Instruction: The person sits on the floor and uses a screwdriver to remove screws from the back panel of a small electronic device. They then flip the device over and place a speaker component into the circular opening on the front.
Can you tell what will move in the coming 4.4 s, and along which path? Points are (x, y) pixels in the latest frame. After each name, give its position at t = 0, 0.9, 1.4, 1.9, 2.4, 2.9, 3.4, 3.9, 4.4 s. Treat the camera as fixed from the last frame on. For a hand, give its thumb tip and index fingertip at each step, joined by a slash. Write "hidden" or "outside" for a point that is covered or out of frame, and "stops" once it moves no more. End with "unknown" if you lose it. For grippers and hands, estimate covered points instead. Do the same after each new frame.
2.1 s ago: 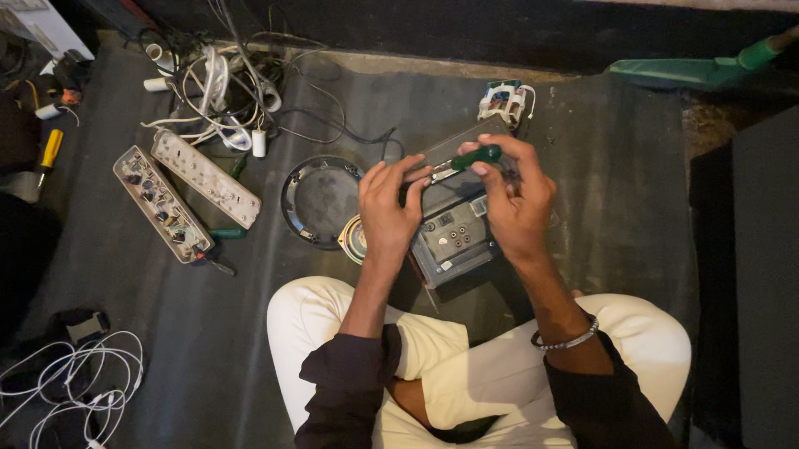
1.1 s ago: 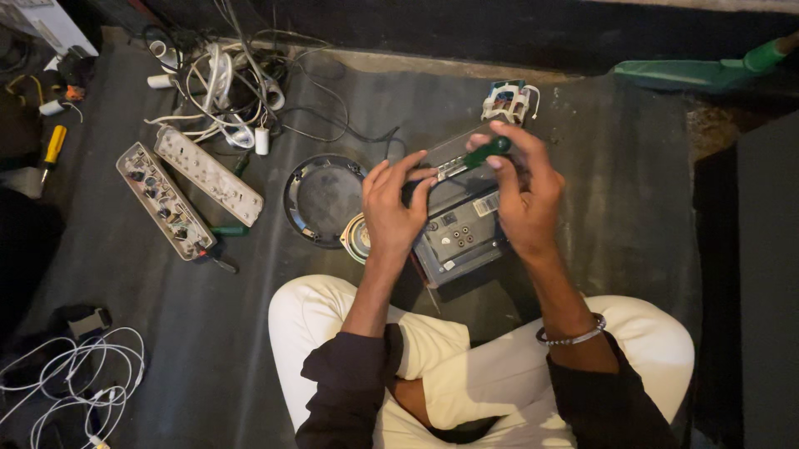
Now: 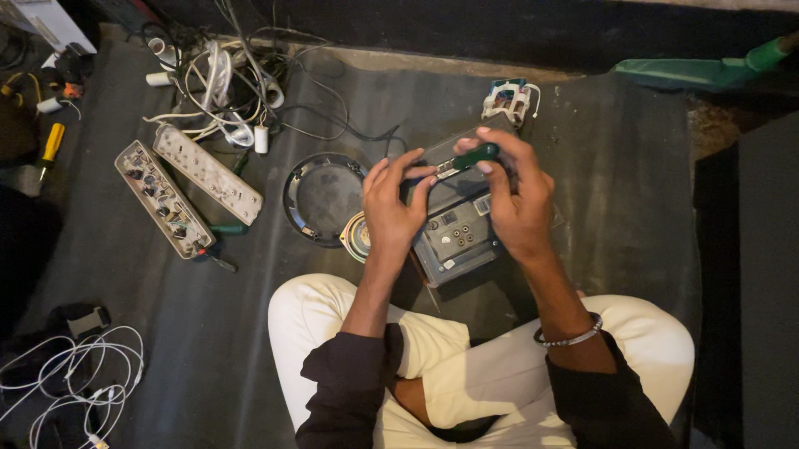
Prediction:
green-handled screwdriver: (462, 161) (451, 159) (447, 153) (444, 154) (449, 149) (448, 146) (443, 152) stops
left hand: (432, 177)/(420, 151) (431, 178)/(425, 163) (429, 175)/(422, 160) (430, 178)/(424, 162) (428, 181)/(421, 155) (407, 176)/(415, 154) (403, 188)/(425, 165) stops
right hand: (484, 159)/(485, 130) (465, 161)/(473, 136) (458, 153)/(460, 123) (454, 147)/(445, 127) (454, 147)/(458, 124) (456, 146)/(455, 117) (439, 163)/(442, 135) (449, 150)/(441, 123) (444, 163)/(436, 136)

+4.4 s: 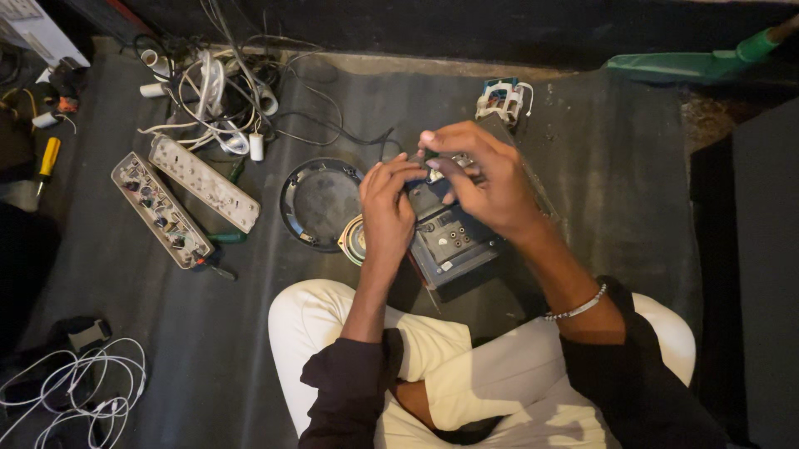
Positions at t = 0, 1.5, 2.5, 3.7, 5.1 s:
left hand: (400, 192)/(422, 173) (404, 190)/(423, 174) (405, 187)/(421, 172) (404, 187)/(420, 175) (418, 176)/(415, 164)
right hand: (437, 166)/(428, 140) (436, 163)/(429, 136) (427, 170)/(433, 138) (431, 170)/(418, 144) (422, 163)/(404, 134)

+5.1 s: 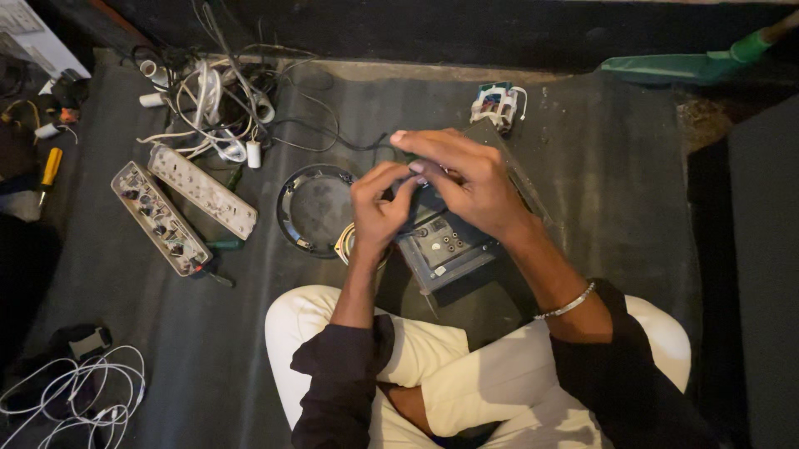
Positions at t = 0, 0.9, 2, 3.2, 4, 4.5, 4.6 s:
right hand: (417, 165)/(399, 137) (424, 157)/(425, 130) (423, 160)/(433, 135) (429, 157)/(419, 139) stops

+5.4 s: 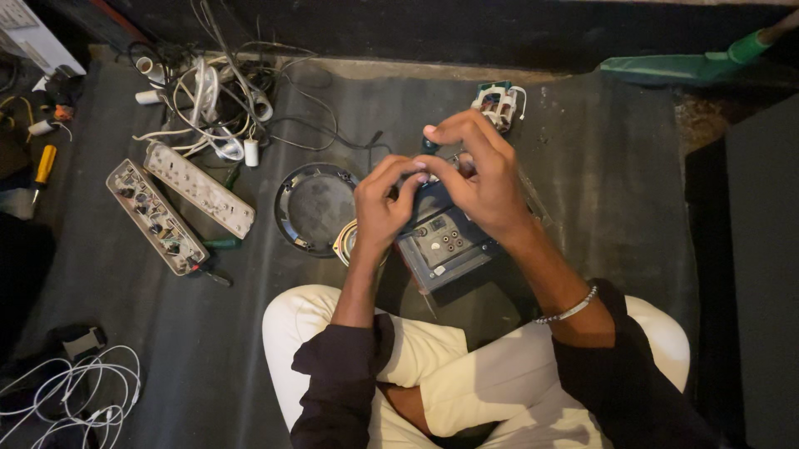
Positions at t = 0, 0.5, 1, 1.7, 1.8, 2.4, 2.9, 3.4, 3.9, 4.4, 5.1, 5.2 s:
right hand: (422, 156)/(430, 133) (429, 161)/(413, 131) (422, 166)/(423, 133) (420, 174)/(414, 132) (424, 169)/(412, 131) (420, 166)/(417, 137) (415, 172)/(421, 137) (423, 166)/(412, 138) (421, 169)/(428, 144) (427, 166)/(421, 141) (424, 167)/(421, 139) (421, 169)/(424, 138)

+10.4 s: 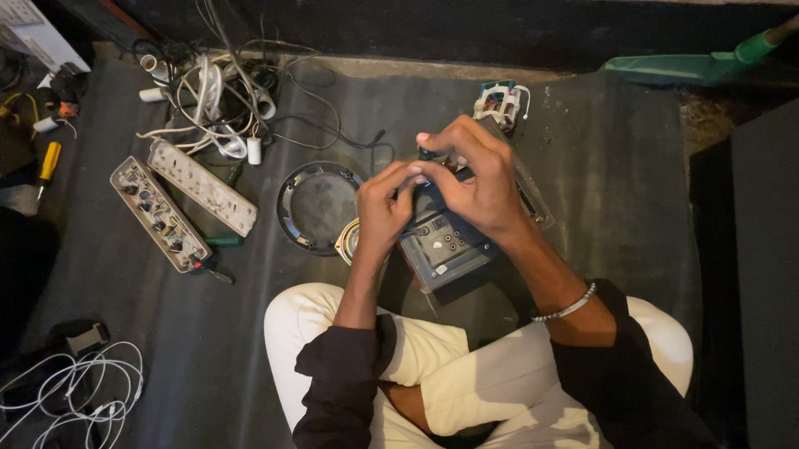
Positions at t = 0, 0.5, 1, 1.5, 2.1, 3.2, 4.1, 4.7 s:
green-handled screwdriver: (426, 156) (428, 151) (427, 153) (425, 156) (424, 153) (474, 125) (481, 124) (482, 124)
left hand: (413, 178)/(418, 163) (412, 179)/(419, 159) (410, 184)/(419, 167) (406, 183)/(420, 164) (410, 181)/(417, 166) (347, 208)/(341, 201) (355, 226)/(357, 223) (360, 195)/(360, 181)
right hand: (417, 167)/(425, 143) (416, 159)/(425, 132) (434, 165)/(421, 132) (428, 160)/(416, 139) (425, 160)/(414, 132) (472, 124)/(479, 92) (481, 121)/(484, 91) (483, 122)/(489, 91)

